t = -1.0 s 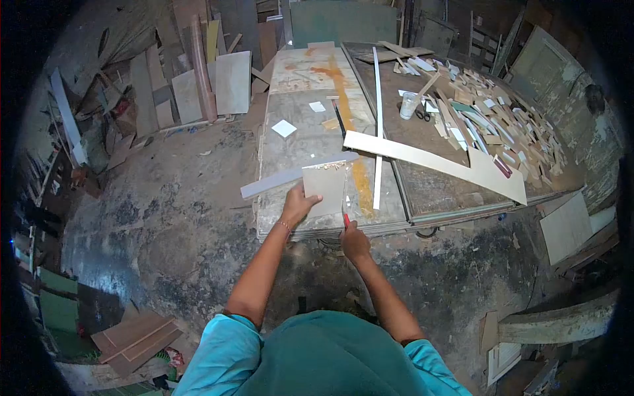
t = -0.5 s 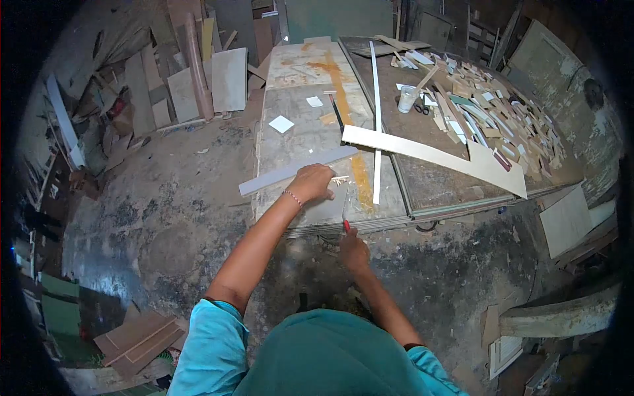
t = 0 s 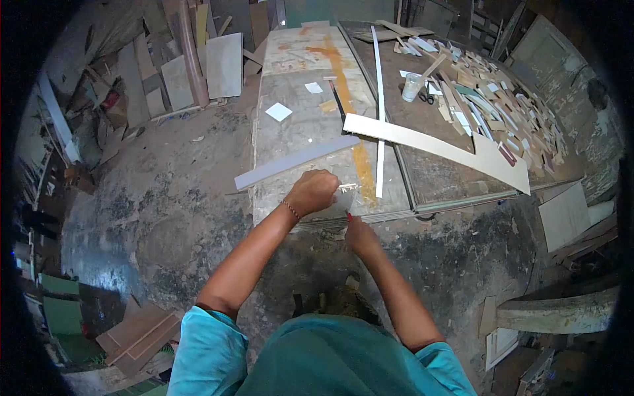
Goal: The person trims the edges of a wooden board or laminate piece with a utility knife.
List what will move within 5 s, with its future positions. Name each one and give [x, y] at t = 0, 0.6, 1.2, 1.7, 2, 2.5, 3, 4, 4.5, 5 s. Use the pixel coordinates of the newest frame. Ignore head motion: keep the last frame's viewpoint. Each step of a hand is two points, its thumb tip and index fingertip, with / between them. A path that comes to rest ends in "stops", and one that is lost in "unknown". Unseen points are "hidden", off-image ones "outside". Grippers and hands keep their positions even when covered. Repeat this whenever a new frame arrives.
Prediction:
small rectangular plywood board: [332, 203] [327, 191] [323, 192] [323, 189] [329, 197] [324, 187] [326, 190] [327, 190] [322, 182] [321, 179]
left hand: [335, 201]/[329, 189] [328, 183]/[320, 173] [326, 179]/[320, 170] [326, 180]/[320, 170] [331, 190]/[325, 179] [328, 180]/[320, 168] [329, 183]/[320, 172] [330, 182]/[319, 170] [325, 174]/[315, 163] [324, 172]/[316, 159]
right hand: [353, 222]/[356, 227] [352, 231]/[357, 228] [350, 231]/[356, 227] [347, 231]/[356, 226] [349, 223]/[356, 220] [348, 221]/[356, 217] stops

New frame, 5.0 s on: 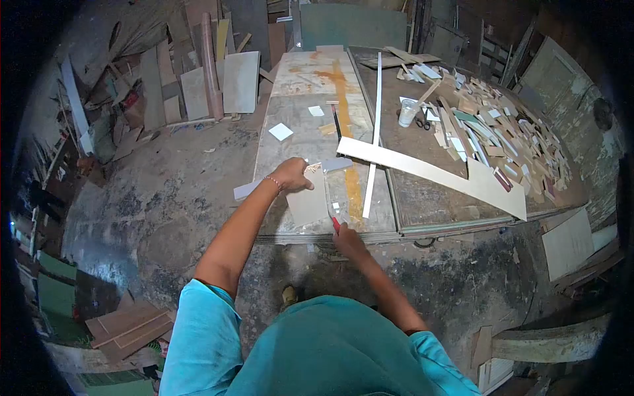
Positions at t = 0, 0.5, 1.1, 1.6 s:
left hand: [310, 188]/[305, 176] [309, 184]/[305, 171] [308, 163]/[287, 150] [309, 197]/[307, 195]

